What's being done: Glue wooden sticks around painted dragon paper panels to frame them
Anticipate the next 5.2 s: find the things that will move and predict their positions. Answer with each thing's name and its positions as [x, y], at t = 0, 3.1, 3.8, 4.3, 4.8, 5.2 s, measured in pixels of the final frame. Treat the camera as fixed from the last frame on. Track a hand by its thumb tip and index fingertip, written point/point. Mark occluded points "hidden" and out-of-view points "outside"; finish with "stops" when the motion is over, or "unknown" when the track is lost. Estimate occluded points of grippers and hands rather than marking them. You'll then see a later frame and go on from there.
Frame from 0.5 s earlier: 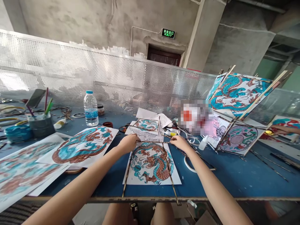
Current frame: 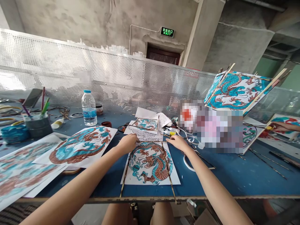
left hand: [134, 143]/[140, 143] [133, 143]/[139, 143] [134, 143]/[139, 142] [140, 136]/[139, 136] [133, 130]/[142, 120] [128, 132]/[139, 125]
right hand: [166, 139]/[170, 143] [159, 141]/[157, 136] unknown

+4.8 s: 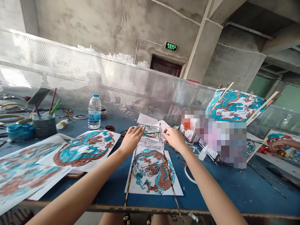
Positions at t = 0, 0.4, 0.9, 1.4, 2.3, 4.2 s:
thin dark wooden stick: hidden hidden [155, 139] [156, 138] [154, 143] [143, 133]
left hand: [138, 136]/[147, 127] [133, 137]/[143, 131] [145, 140]/[147, 143] [147, 143]/[147, 148] [144, 142]/[145, 145] [137, 136]/[136, 137]
right hand: [162, 133]/[164, 135] [162, 143]/[161, 142] [167, 143]/[165, 141] [171, 136]/[167, 135] [164, 144]/[163, 144] unknown

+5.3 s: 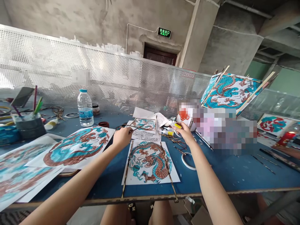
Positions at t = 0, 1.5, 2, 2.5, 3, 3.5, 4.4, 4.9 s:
thin dark wooden stick: [138, 128] [130, 127] [130, 126] [130, 127] [130, 127] [130, 127] [132, 131] [132, 127]
small white glue bottle: [177, 126] hidden hidden hidden hidden hidden [139, 125] [138, 127]
left hand: [133, 131]/[132, 132] [126, 132]/[127, 136] stops
right hand: [174, 127]/[175, 125] [132, 130]/[138, 127] [133, 129]/[137, 128] [133, 129]/[139, 128] [133, 128]/[138, 128] [132, 128]/[138, 129] [137, 128]/[137, 126] [135, 129]/[137, 128]

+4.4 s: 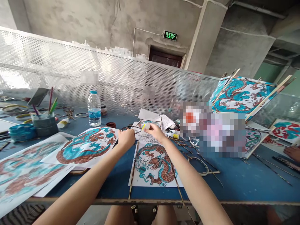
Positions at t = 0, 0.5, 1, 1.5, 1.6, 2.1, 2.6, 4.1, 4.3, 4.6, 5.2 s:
thin dark wooden stick: [138, 132] [138, 128] [138, 128] [138, 128] [138, 132] [140, 131] [140, 131] [143, 133] [142, 132] [145, 132] [147, 130]
small white glue bottle: [146, 127] [145, 128] [145, 129] [145, 128] [146, 128] [152, 129] [160, 130] [168, 130] [169, 131] [173, 133] [173, 135]
left hand: [132, 134]/[132, 138] [132, 134]/[132, 138] [132, 135]/[132, 138] [132, 135]/[133, 138] [132, 135]/[133, 138] [131, 135]/[132, 138] [131, 135]/[132, 139] [135, 137]/[136, 138] [137, 136]/[137, 136] [140, 135]/[140, 136] [146, 139]/[145, 138]
right hand: [143, 129]/[144, 127] [142, 130]/[143, 129] [141, 131]/[143, 130] [142, 130]/[143, 130] [143, 130]/[145, 130] [149, 130]/[151, 131] [159, 132]/[162, 132] [168, 126]/[169, 126] unknown

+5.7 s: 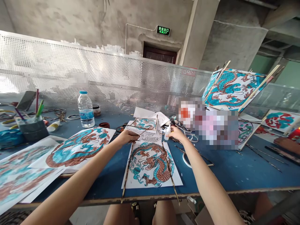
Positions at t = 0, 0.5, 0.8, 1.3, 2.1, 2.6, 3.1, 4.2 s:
thin dark wooden stick: [141, 128] [141, 128] [146, 137] [146, 138] [143, 140] [147, 142] stops
left hand: [141, 138]/[140, 137] [141, 138]/[140, 138] [140, 139]/[141, 140] [142, 138]/[144, 139] [130, 136]/[136, 133] [133, 143]/[144, 140] stops
right hand: [166, 136]/[167, 130] [166, 138]/[168, 125] [161, 127]/[161, 120] [148, 138]/[145, 138] [153, 139]/[149, 140] [152, 140]/[149, 141] [155, 139]/[151, 140] [164, 141]/[157, 140]

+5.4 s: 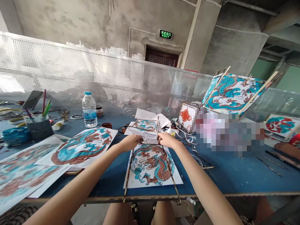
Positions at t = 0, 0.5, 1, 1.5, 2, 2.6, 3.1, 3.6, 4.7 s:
thin dark wooden stick: [149, 144] [147, 143] [147, 144] [148, 146] [147, 151] stops
dragon paper panel with side sticks: [151, 164] [150, 165] [149, 169] [148, 173] [150, 181] stops
left hand: [135, 143]/[143, 142] [137, 141]/[142, 139] [137, 142]/[140, 141] [138, 144]/[143, 146] [138, 146]/[144, 147] [142, 144]/[143, 145] [147, 150]/[147, 146] [146, 146]/[144, 145] [146, 149]/[145, 149]
right hand: [163, 142]/[157, 142] [160, 142]/[154, 142] [156, 143]/[153, 144] [155, 147]/[152, 147] [153, 152]/[151, 152] [152, 152]/[152, 150] [153, 152]/[153, 151] [154, 149]/[152, 144] [152, 153]/[149, 146]

